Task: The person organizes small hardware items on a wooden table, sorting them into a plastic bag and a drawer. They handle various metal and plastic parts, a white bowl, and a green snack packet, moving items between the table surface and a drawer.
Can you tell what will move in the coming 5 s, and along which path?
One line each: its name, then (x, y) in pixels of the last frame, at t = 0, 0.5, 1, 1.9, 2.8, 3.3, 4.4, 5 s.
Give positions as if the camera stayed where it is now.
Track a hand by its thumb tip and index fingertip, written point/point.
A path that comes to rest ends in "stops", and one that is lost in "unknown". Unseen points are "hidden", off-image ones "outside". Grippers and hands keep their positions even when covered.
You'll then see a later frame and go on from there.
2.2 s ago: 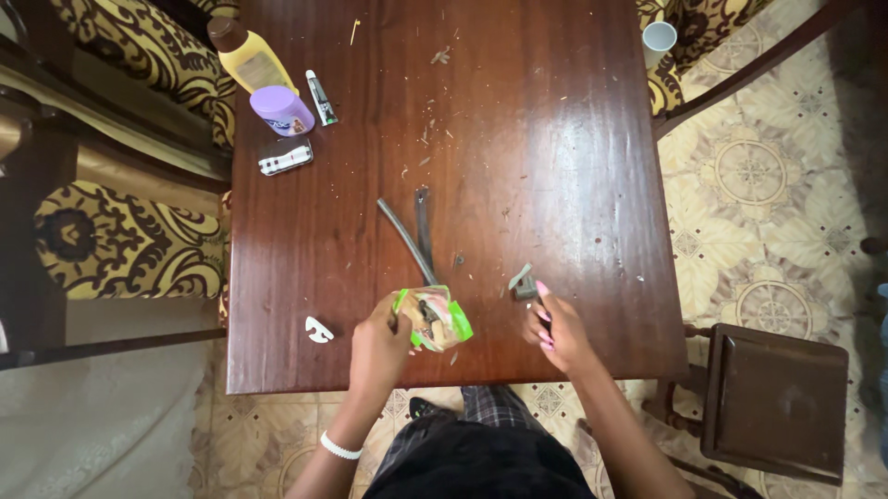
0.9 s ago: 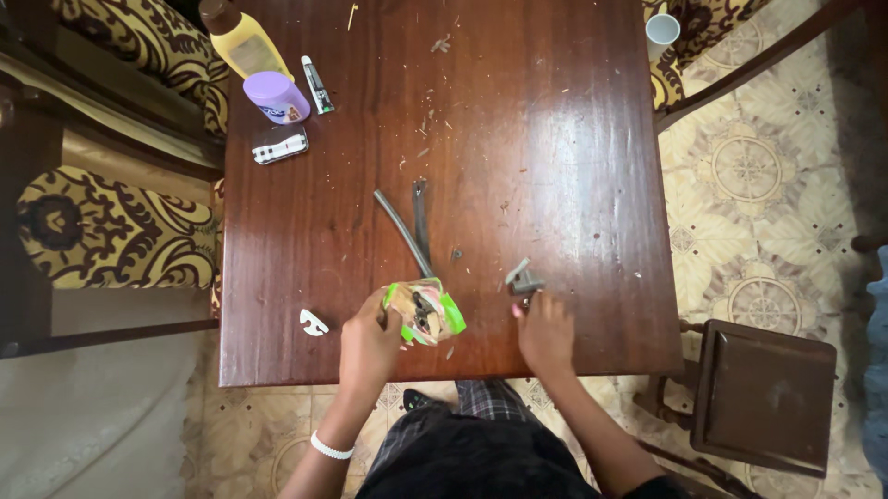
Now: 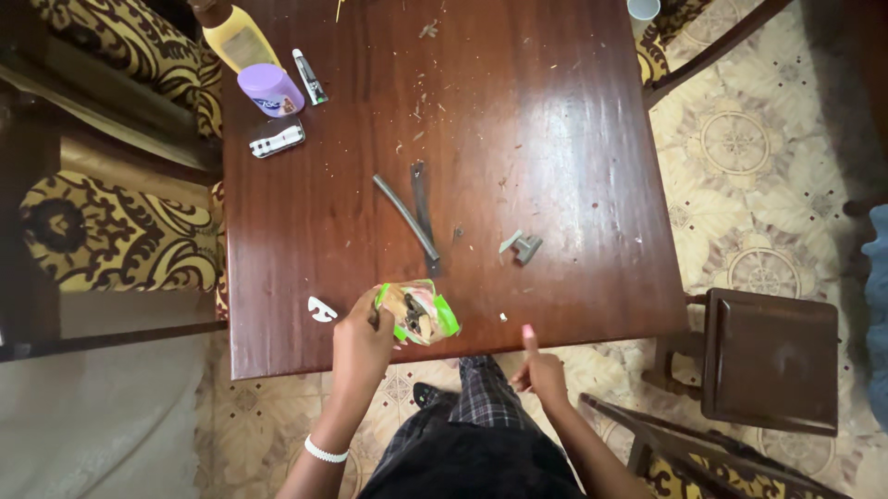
green snack packet: (418, 313) (411, 341) (411, 341) (426, 324) (410, 301) (402, 284) (391, 306) (388, 321)
dark gray pipe fitting: (527, 248) (527, 248) (527, 248) (527, 248) (522, 240) (567, 212) hidden hidden
left hand: (386, 308)/(383, 286) (381, 332)/(377, 311) (381, 337)/(376, 315) (399, 319)/(397, 299) (381, 300)/(375, 282) (373, 289)/(367, 271) (362, 307)/(359, 287) (360, 319)/(355, 299)
right hand: (523, 331)/(520, 371) (501, 316)/(529, 340) (511, 313)/(528, 332) (489, 335)/(485, 335) (533, 242)/(526, 232) (565, 187)/(556, 199) (521, 248)/(516, 231) (529, 251)/(530, 239)

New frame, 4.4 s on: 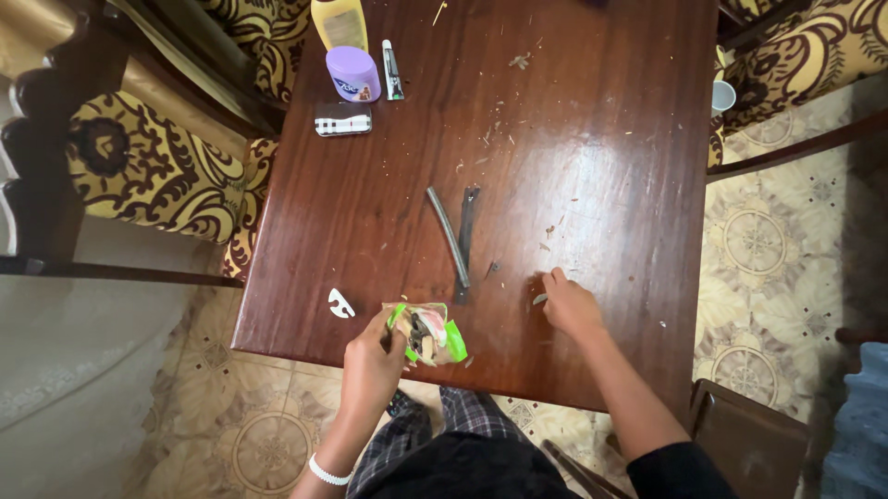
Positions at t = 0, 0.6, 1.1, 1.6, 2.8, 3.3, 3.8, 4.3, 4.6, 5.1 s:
green snack packet: (427, 334) (420, 348) (441, 359) (448, 368) (454, 364) (446, 345) (438, 343) (337, 360) (271, 375) (326, 370)
dark gray pipe fitting: hidden hidden hidden hidden (494, 382) (444, 337) (437, 332) (342, 347) (276, 368) (335, 357)
small light gray plastic strip: (540, 298) (550, 300) (583, 319) (593, 383) hidden hidden hidden hidden hidden hidden
white plastic clip: (340, 304) (340, 304) (340, 304) (340, 304) (340, 304) (340, 304) (340, 304) (340, 304) (340, 304) (403, 287)
left hand: (400, 328)/(399, 306) (394, 339)/(392, 316) (415, 348)/(418, 323) (423, 357)/(422, 332) (438, 352)/(438, 330) (432, 345)/(434, 324) (415, 352)/(410, 322) (306, 382)/(288, 352) (251, 410)/(223, 385) (300, 391)/(283, 363)
right hand: (550, 301)/(549, 282) (557, 306)/(560, 293) (611, 360)/(616, 331) (602, 403)/(611, 376) (522, 347)/(516, 338) (469, 339)/(464, 332) (497, 285)/(501, 299) (494, 256)/(500, 263) (385, 280)/(397, 283) (405, 282)/(397, 289)

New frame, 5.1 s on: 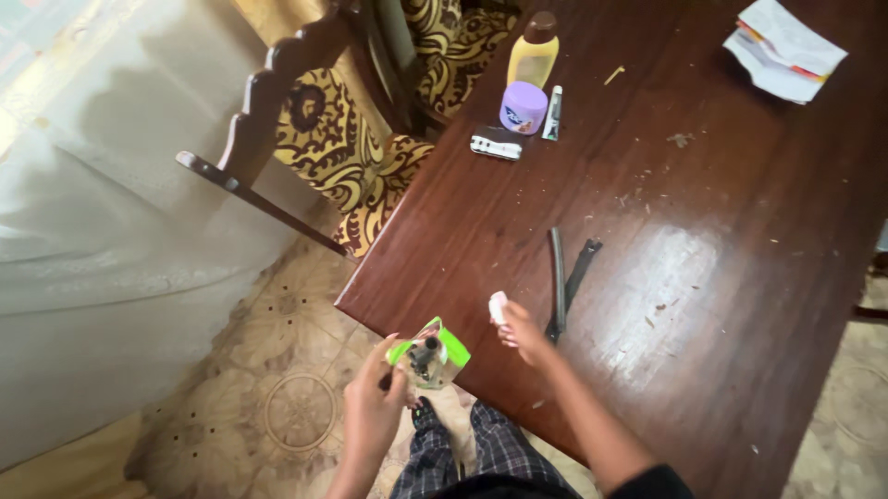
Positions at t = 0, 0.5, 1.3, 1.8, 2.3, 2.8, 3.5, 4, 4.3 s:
green snack packet: (430, 356) (510, 338) (492, 345) (495, 340) (492, 334) (482, 344) (488, 334) (468, 342) (470, 339)
dark gray pipe fitting: (427, 348) (508, 328) (497, 334) (491, 337) (492, 326) (482, 334) (483, 328) hidden hidden
white plastic clip: (498, 308) (615, 340) (509, 323) (523, 334) (492, 353) (487, 357) (490, 356) (475, 362) (472, 367)
gray tube and black strip: (566, 281) (566, 281) (566, 281) (566, 281) (566, 281) (567, 272) (604, 283) (494, 327) (479, 341)
left hand: (404, 366)/(396, 336) (487, 344)/(489, 314) (477, 342)/(473, 315) (478, 343)/(475, 317) (472, 345)/(465, 317) (465, 350)/(448, 321) (470, 343)/(457, 314) (463, 353)/(451, 321) (457, 354)/(443, 325)
right hand: (502, 303)/(492, 307) (626, 336)/(606, 363) (518, 326)/(490, 320) (527, 339)/(514, 327) (515, 336)/(525, 313) (557, 280)/(593, 270) (577, 297)/(577, 286) (476, 334)/(476, 326) (464, 347)/(463, 337)

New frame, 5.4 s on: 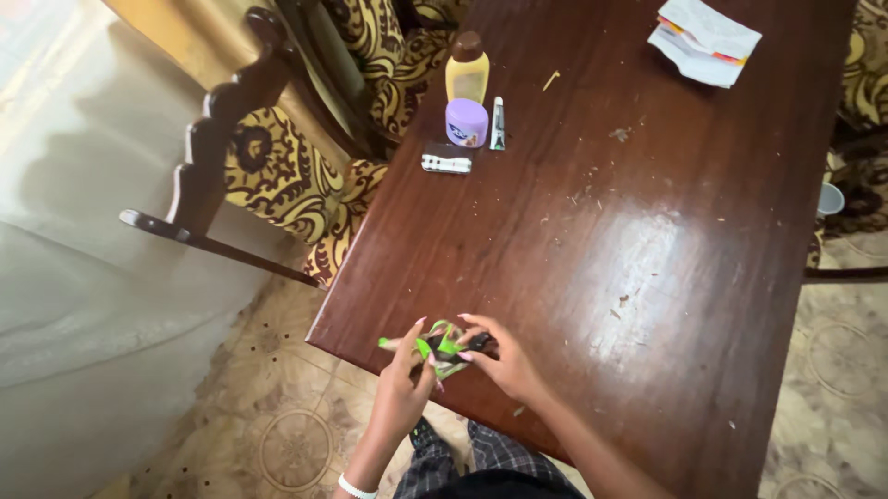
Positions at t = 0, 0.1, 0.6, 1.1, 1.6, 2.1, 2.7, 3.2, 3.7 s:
green snack packet: (436, 349) (442, 344) (455, 310) (456, 313) (503, 241) (510, 187) (540, 118) (592, 169) hidden
gray tube and black strip: (469, 345) (471, 345) (465, 319) (469, 285) (511, 244) (487, 160) hidden hidden hidden
left hand: (433, 363)/(420, 321) (434, 355)/(420, 315) (455, 339)/(466, 303) (453, 311)/(462, 314) (484, 256)/(499, 248) (509, 189)/(506, 188) (512, 134)/(513, 135) (599, 289)/(604, 274) outside
right hand: (466, 355)/(464, 316) (469, 353)/(463, 328) (462, 329)/(457, 321) (489, 277)/(514, 252) (533, 236)/(554, 225) (539, 230)/(563, 219) (569, 443)/(562, 441) outside unknown

